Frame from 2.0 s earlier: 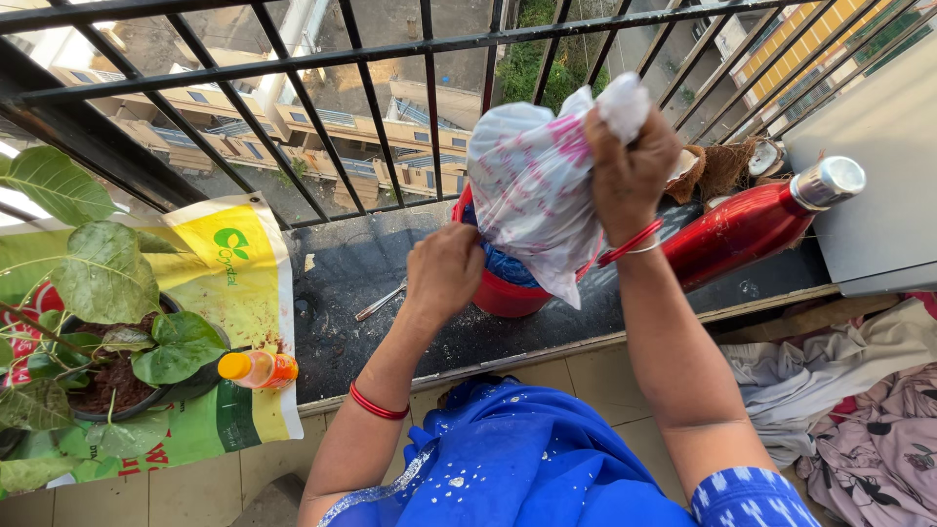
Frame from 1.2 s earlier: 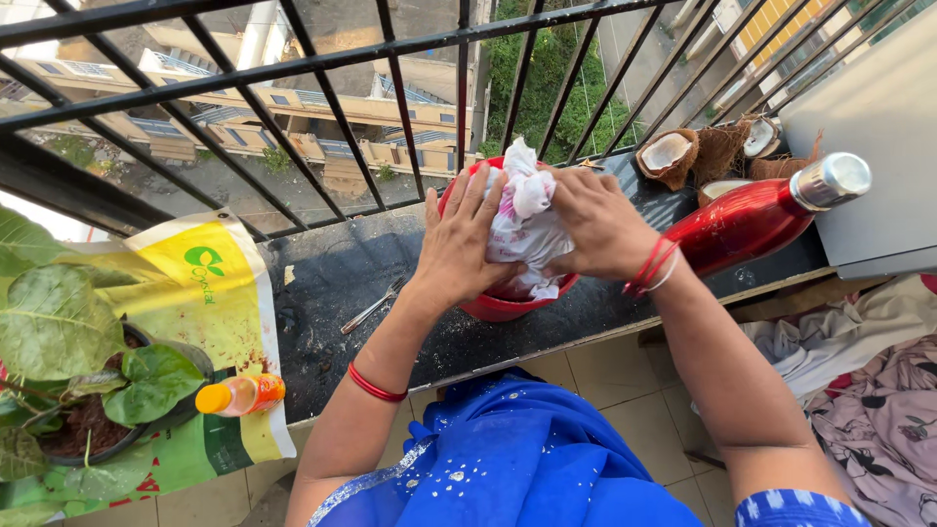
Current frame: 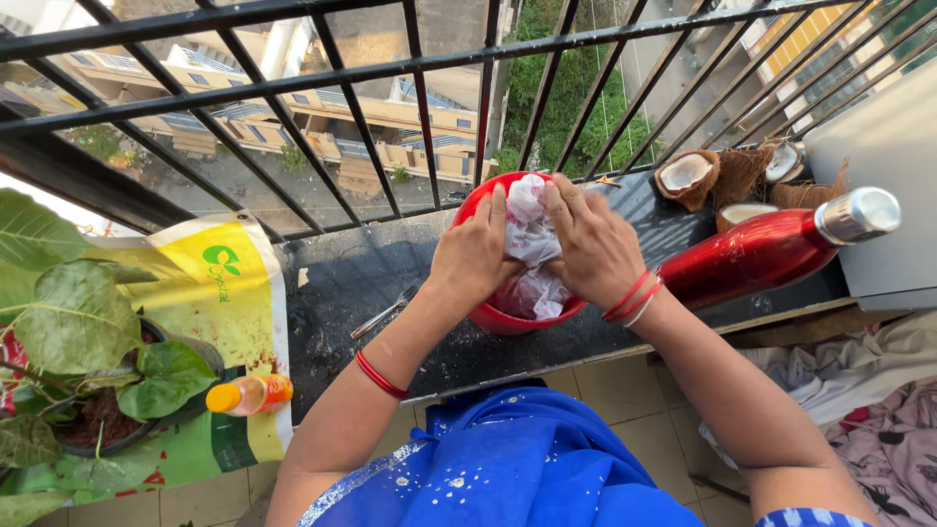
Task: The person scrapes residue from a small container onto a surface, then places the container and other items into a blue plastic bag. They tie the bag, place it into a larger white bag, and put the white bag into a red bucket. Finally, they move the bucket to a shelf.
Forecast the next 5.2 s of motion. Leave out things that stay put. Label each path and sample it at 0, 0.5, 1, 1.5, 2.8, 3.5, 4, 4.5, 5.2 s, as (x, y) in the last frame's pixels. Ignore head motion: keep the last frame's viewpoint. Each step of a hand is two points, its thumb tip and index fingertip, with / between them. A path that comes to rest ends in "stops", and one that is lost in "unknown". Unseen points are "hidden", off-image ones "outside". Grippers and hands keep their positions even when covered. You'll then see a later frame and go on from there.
white plastic bag with pink print: (530, 249) (537, 267) (529, 270) (550, 244) outside outside outside outside outside
red bucket: (521, 259) (521, 259) (521, 259) (540, 248) outside outside outside outside outside
left hand: (521, 269)/(496, 183) (515, 290)/(515, 212) (524, 291)/(512, 215) (501, 255)/(488, 235) outside outside outside outside outside
right hand: (550, 261)/(544, 185) (559, 267)/(528, 211) (540, 260)/(523, 218) (601, 216)/(617, 196) outside outside/(197, 517) outside outside outside

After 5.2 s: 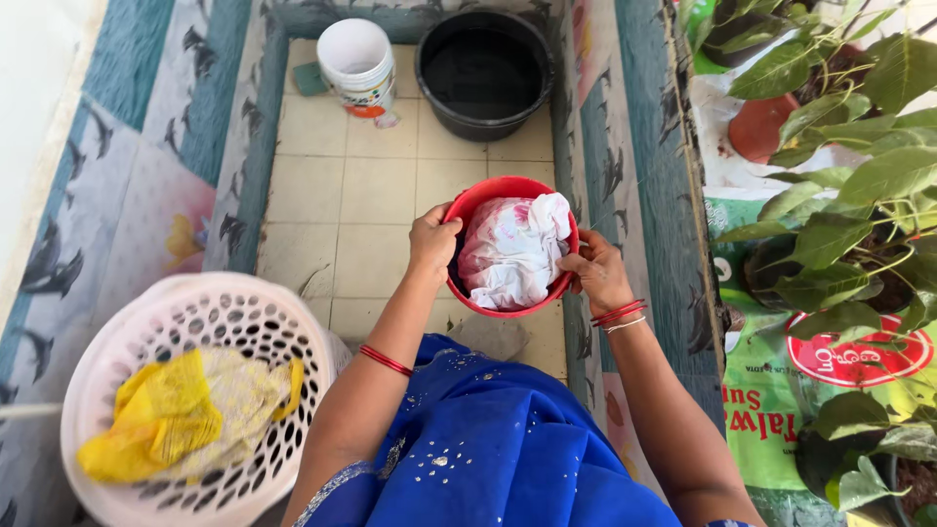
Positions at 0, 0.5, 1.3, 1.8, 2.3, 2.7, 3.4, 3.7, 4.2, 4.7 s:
white plastic bag with pink print: (512, 250) (494, 120) outside outside outside outside outside outside outside outside
red bucket: (508, 247) (490, 121) outside outside outside outside outside outside outside outside
left hand: (460, 221)/(462, 206) (448, 93)/(453, 82) outside outside outside outside outside outside outside outside
right hand: (564, 261)/(565, 234) (534, 124)/(540, 106) outside outside outside outside outside outside outside outside

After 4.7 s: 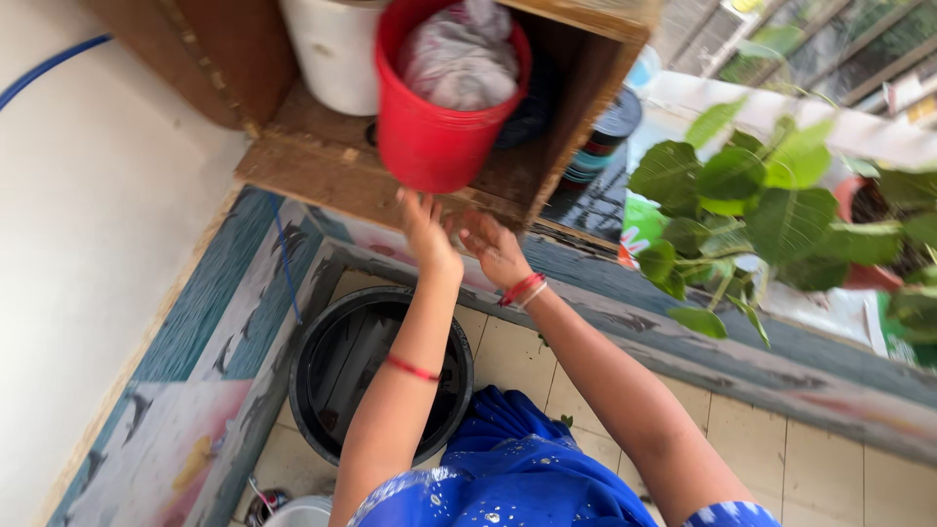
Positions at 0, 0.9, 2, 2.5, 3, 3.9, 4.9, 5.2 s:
small orange bottle with yellow cap: hidden outside outside outside outside outside (902, 464) outside
left hand: (401, 196)/(414, 188) (730, 432)/(726, 414) outside outside outside outside outside outside/(854, 526)
right hand: (463, 234)/(464, 212) outside/(747, 458) outside outside outside outside outside outside

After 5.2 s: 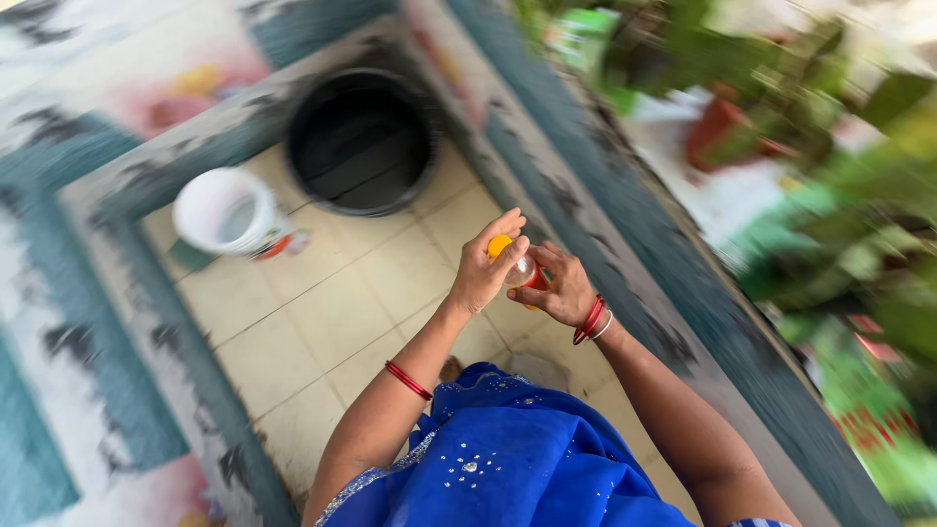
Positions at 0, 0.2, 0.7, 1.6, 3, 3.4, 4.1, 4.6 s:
small orange bottle with yellow cap: (517, 265) (437, 265) (246, 291) (85, 237) (85, 26) outside outside outside
left hand: (522, 240)/(516, 210) (434, 224)/(433, 197) (243, 250)/(263, 253) (103, 219)/(113, 219) (161, 57)/(185, 44) outside outside (132, 86)/(171, 75)
right hand: (513, 297)/(520, 260) (444, 288)/(446, 254) (282, 315)/(274, 270) (149, 267)/(145, 238) (155, 86)/(169, 54) outside outside (146, 64)/(152, 56)

